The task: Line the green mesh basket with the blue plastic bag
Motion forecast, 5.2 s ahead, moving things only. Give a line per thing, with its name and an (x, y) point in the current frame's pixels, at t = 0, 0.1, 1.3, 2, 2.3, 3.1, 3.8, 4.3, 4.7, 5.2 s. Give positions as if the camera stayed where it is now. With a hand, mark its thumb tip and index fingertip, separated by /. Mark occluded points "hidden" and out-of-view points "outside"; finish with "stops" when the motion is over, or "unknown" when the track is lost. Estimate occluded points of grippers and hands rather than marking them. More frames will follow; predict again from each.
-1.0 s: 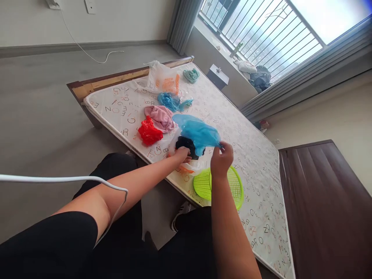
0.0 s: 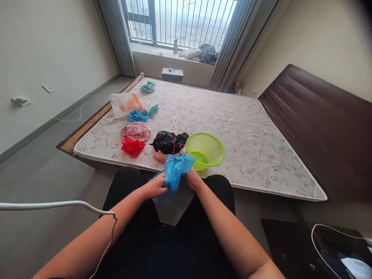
blue plastic bag with red drawstring: (176, 169) (175, 170) (165, 191) (173, 186) (172, 187) (173, 180) (171, 185) (168, 193) (170, 187) (168, 184)
left hand: (168, 187)/(171, 186) (168, 184)/(170, 182) (172, 166)/(171, 164) (175, 155)/(172, 155) (177, 160)/(175, 158) (187, 153)/(187, 148) (170, 157)/(168, 151) (174, 174)/(172, 169) (171, 166)/(170, 161) (173, 172)/(175, 165)
right hand: (180, 164)/(177, 161) (181, 164)/(178, 160) (169, 207)/(166, 208) (173, 203)/(173, 202) (173, 199)/(171, 201) (173, 198)/(173, 202) (177, 179)/(174, 180) (164, 195)/(163, 199) (171, 195)/(171, 198) (179, 166)/(175, 170)

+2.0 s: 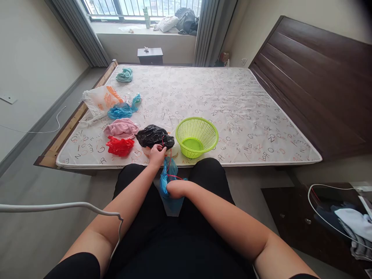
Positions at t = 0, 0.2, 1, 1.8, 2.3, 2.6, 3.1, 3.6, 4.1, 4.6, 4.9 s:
blue plastic bag with red drawstring: (169, 180) (168, 181) (168, 174) (166, 180) (164, 189) (165, 182) (162, 181) (160, 182) (167, 180) (172, 173) (173, 168)
left hand: (166, 148)/(162, 148) (169, 153)/(167, 151) (178, 143)/(178, 137) (160, 152)/(157, 145) (167, 168)/(165, 162) (162, 161)/(161, 156) (165, 167)/(167, 159) (163, 174)/(170, 164) (168, 176)/(174, 165) (169, 169)/(171, 164) (167, 162)/(168, 158)
right hand: (172, 197)/(172, 196) (171, 194)/(169, 195) (171, 193)/(172, 196) (171, 173)/(168, 174) (160, 192)/(160, 196) (168, 190)/(168, 194) (171, 159)/(167, 164) unknown

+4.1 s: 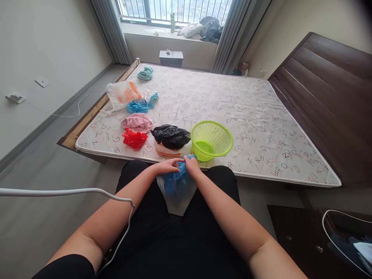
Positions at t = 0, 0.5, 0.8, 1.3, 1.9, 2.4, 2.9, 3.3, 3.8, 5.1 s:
blue plastic bag with red drawstring: (177, 177) (183, 171) (183, 167) (184, 163) (186, 156) (186, 160) stops
left hand: (179, 173)/(185, 164) (180, 167)/(182, 163) (178, 160)/(180, 157) (178, 154)/(180, 152) (177, 154)/(179, 153) (177, 155)/(179, 153) (175, 149)/(177, 148) (179, 134)/(183, 132) (178, 132)/(178, 132) (178, 150)/(176, 150)
right hand: (184, 156)/(185, 161) (184, 148)/(184, 154) (191, 142)/(188, 148) (191, 134)/(188, 137) (184, 123)/(183, 129) (177, 138)/(181, 140) (180, 140)/(183, 141) (177, 145)/(177, 145) (179, 144)/(177, 144) (181, 139)/(180, 141)

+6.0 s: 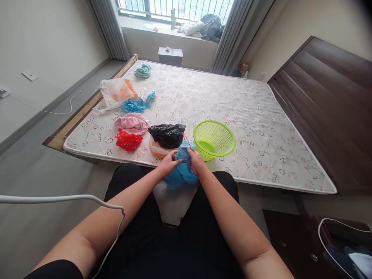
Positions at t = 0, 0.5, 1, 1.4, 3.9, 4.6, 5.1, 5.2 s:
blue plastic bag with red drawstring: (181, 168) (181, 171) (179, 175) (181, 177) (172, 174) (221, 132) (219, 139) (216, 137)
left hand: (182, 159)/(181, 152) (178, 165)/(178, 158) (172, 168)/(176, 166) (162, 167)/(166, 165) (164, 161)/(165, 153) (210, 143)/(213, 138) unknown
right hand: (187, 146)/(183, 147) (191, 157)/(191, 158) (187, 166)/(189, 156) (211, 159)/(210, 149) (174, 159)/(172, 157) unknown

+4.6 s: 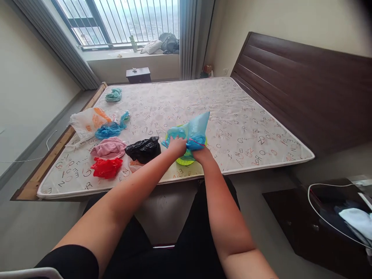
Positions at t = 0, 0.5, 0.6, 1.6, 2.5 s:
blue plastic bag with red drawstring: (191, 135) (191, 142) (189, 141) (166, 165) (171, 161)
green mesh basket: (186, 149) (186, 149) (186, 149) (168, 155) (169, 151)

